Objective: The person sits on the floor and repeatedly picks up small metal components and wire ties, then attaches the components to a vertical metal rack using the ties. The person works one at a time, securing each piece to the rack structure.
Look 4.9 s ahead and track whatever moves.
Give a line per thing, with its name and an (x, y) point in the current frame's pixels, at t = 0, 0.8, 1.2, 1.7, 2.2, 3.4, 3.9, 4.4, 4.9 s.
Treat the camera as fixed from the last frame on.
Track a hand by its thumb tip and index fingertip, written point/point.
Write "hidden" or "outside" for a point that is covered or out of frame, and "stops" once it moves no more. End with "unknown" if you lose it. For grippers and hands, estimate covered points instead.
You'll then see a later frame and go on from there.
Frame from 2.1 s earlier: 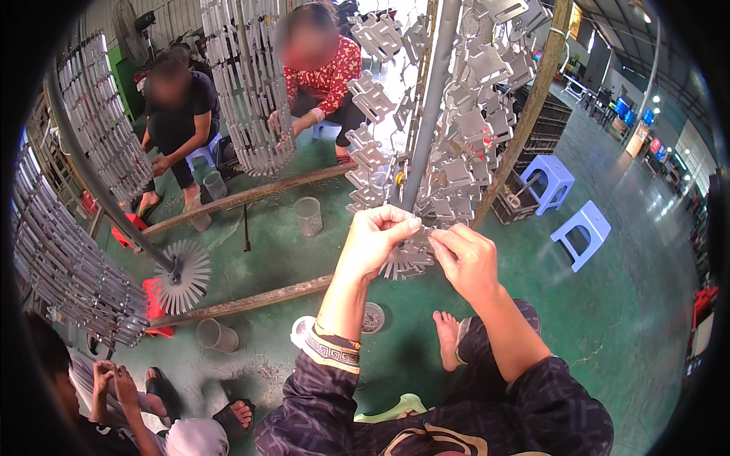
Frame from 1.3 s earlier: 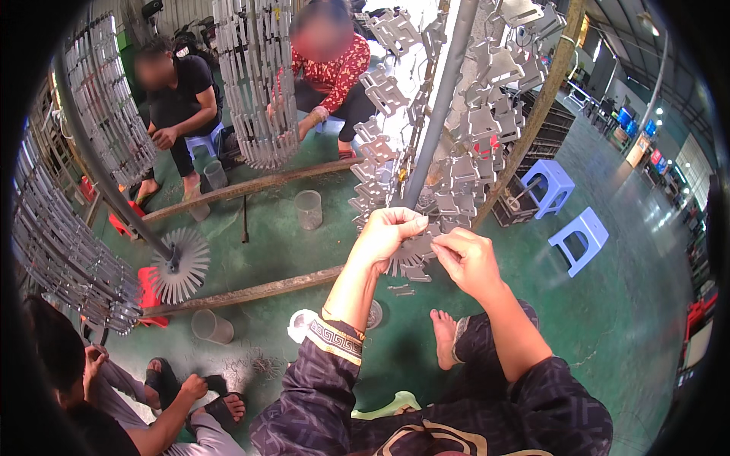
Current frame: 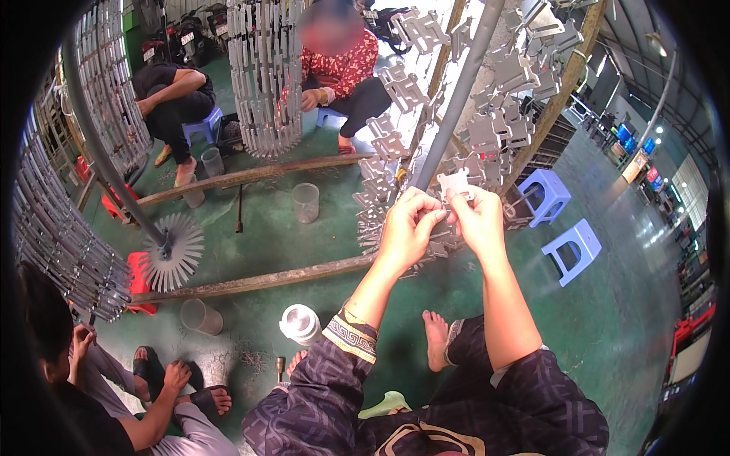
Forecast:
hanging metal rack loaded with brackets: (456, 114) (456, 114) (456, 114) (438, 153) (442, 156) (420, 189) stops
flat notched metal bracket: (454, 185) (458, 183) (450, 184) (431, 236) (416, 247) (403, 246) stops
left hand: (441, 213)/(438, 212) (439, 212)/(436, 210) (424, 219)/(429, 209) (356, 298)/(353, 288) (377, 356)/(376, 351) (328, 358)/(325, 358) (337, 361)/(333, 363) (351, 326)/(343, 306) (344, 321)/(358, 300)
right hand: (450, 191)/(448, 201) (454, 190)/(450, 206) (444, 201)/(442, 200) (427, 245)/(432, 242) (410, 257)/(416, 262) (405, 254)/(407, 263) stops

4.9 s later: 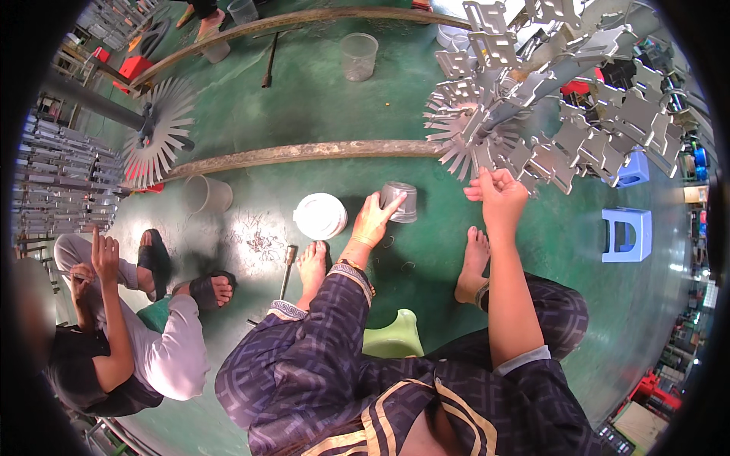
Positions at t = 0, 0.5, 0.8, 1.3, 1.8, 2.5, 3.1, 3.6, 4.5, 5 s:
hanging metal rack loaded with brackets: (542, 93) (538, 99) (541, 101) (537, 96) (535, 99) (537, 102) (537, 95) (535, 96) (523, 113) (520, 111)
small clear plastic tub: (399, 202) (364, 173) stops
bunch of short wire ties: (394, 205) (390, 220) (394, 220) (395, 218) (392, 212) stops
left hand: (378, 214)/(402, 194) (370, 188)/(346, 185) (390, 224)/(382, 210) (410, 238)/(416, 226) (382, 232)/(377, 224) (383, 216)/(383, 211) (371, 244)/(373, 241) (287, 267)/(297, 251) (267, 241)/(259, 228) (238, 260)/(237, 254)

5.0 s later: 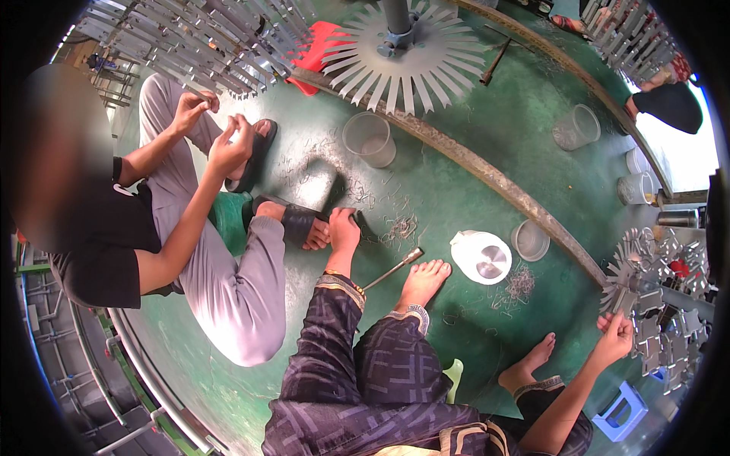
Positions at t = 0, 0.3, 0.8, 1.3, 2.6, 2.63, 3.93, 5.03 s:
hanging metal rack loaded with brackets: (662, 296) (662, 296) (665, 301) (698, 304) hidden hidden hidden hidden
flat notched metal bracket: (624, 303) (624, 304) (622, 306) (618, 306) (614, 313) (614, 313) (606, 304) (612, 293)
left hand: (351, 218)/(353, 211) (352, 212)/(352, 210) (379, 200)/(378, 201) (408, 208)/(409, 207) (591, 312)/(592, 313) (591, 312)/(593, 313) (591, 309)/(592, 309) (590, 290)/(590, 293)
right hand: (622, 310)/(614, 317) (622, 310)/(614, 318) (620, 313)/(612, 320) (613, 315)/(608, 327) (606, 321)/(600, 328) (607, 321)/(600, 328) (600, 313)/(599, 313) (603, 298)/(602, 307)

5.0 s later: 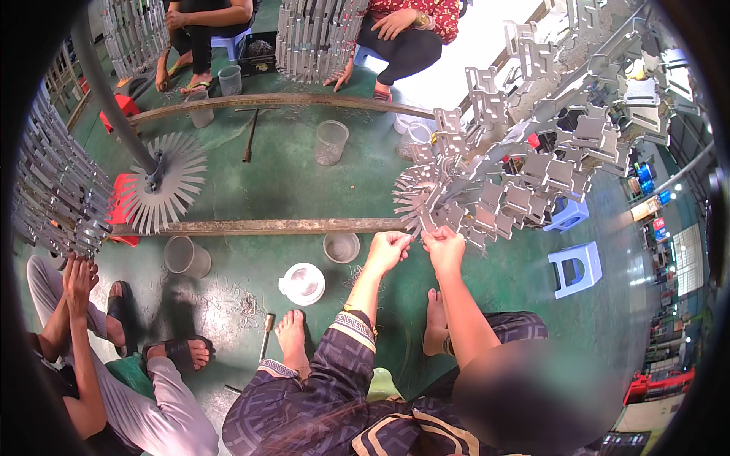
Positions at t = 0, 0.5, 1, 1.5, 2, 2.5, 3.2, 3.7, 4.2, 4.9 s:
hanging metal rack loaded with brackets: (525, 131) (522, 124) (526, 123) (527, 135) (531, 140) (528, 123) (536, 116) (561, 117) (572, 114) (587, 111)
flat notched metal bracket: (429, 223) (428, 221) (430, 220) (433, 226) (432, 225) (442, 224) (460, 218) hidden hidden hidden
left hand: (409, 238)/(412, 240) (406, 230)/(409, 235) (412, 225)/(412, 235) (418, 232)/(419, 240) (420, 234)/(422, 241) (420, 236)/(417, 241) (426, 237)/(420, 246) (470, 207)/(450, 186) (512, 198)/(496, 193) (511, 184)/(495, 193)
right hand: (425, 233)/(430, 239) (422, 232)/(429, 237) (422, 231)/(429, 236) (425, 239)/(433, 242) (426, 236)/(434, 240) (437, 231)/(443, 238) (453, 223)/(457, 234) (457, 282)/(470, 281) (457, 289)/(467, 280) (470, 282)/(476, 269)

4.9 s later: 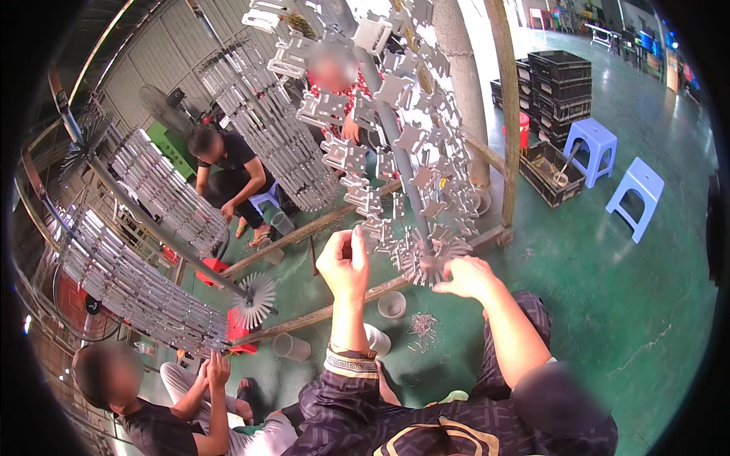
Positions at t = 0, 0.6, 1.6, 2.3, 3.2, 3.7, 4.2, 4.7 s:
hanging metal rack loaded with brackets: (394, 131) (404, 152) (427, 148) (429, 149) (422, 149) (433, 148) stops
flat notched metal bracket: hidden (423, 264) (430, 265) (437, 262) (442, 260) (441, 263) (441, 265) (435, 268)
left hand: (358, 229)/(358, 238) (413, 279)/(413, 282) (425, 277)/(429, 277) (424, 273)/(429, 274) (437, 285)/(436, 288) (437, 287)/(432, 289) (437, 284)/(434, 285) (425, 286)/(425, 287)
right hand: (438, 290)/(451, 277) (417, 276)/(430, 270) (433, 277)/(436, 275) (438, 278)/(446, 272) (436, 277)/(443, 276) (440, 277)/(445, 277) (443, 275)/(449, 274) (437, 278)/(445, 275)

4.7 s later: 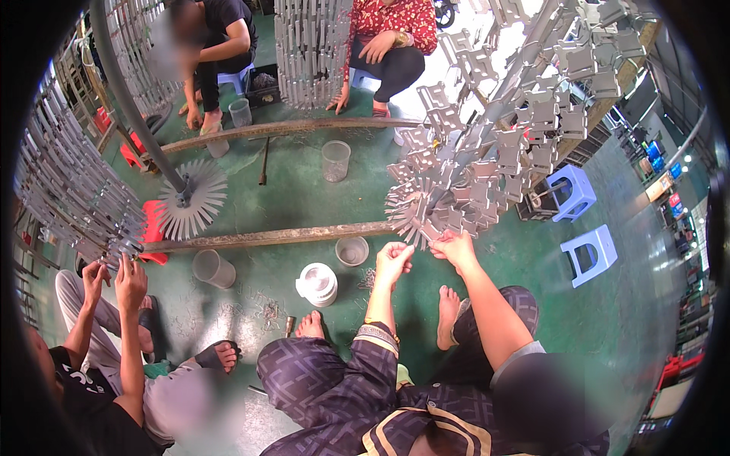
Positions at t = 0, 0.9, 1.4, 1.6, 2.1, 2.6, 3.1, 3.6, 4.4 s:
hanging metal rack loaded with brackets: (493, 116) (510, 121) (508, 122) (507, 123) (499, 123) (499, 118) (505, 101) (504, 89) (519, 72)
flat notched metal bracket: (431, 233) (438, 235) (440, 235) (439, 235) (443, 233) (447, 229) (453, 219) hidden hidden
left hand: (412, 247)/(408, 248) (428, 242)/(427, 251) (429, 241)/(430, 246) (431, 240)/(430, 247) (433, 239)/(434, 247) (435, 241)/(436, 249) (435, 238)/(436, 252) (440, 217)/(428, 216) (462, 122)/(440, 108)
right hand: (430, 244)/(438, 244) (436, 245)/(446, 243) (436, 247)/(448, 240) (435, 246)/(447, 239) (439, 243)/(445, 241) (443, 241)/(449, 243) (447, 229)/(457, 233) (446, 253)/(467, 258) (488, 232)/(492, 238)

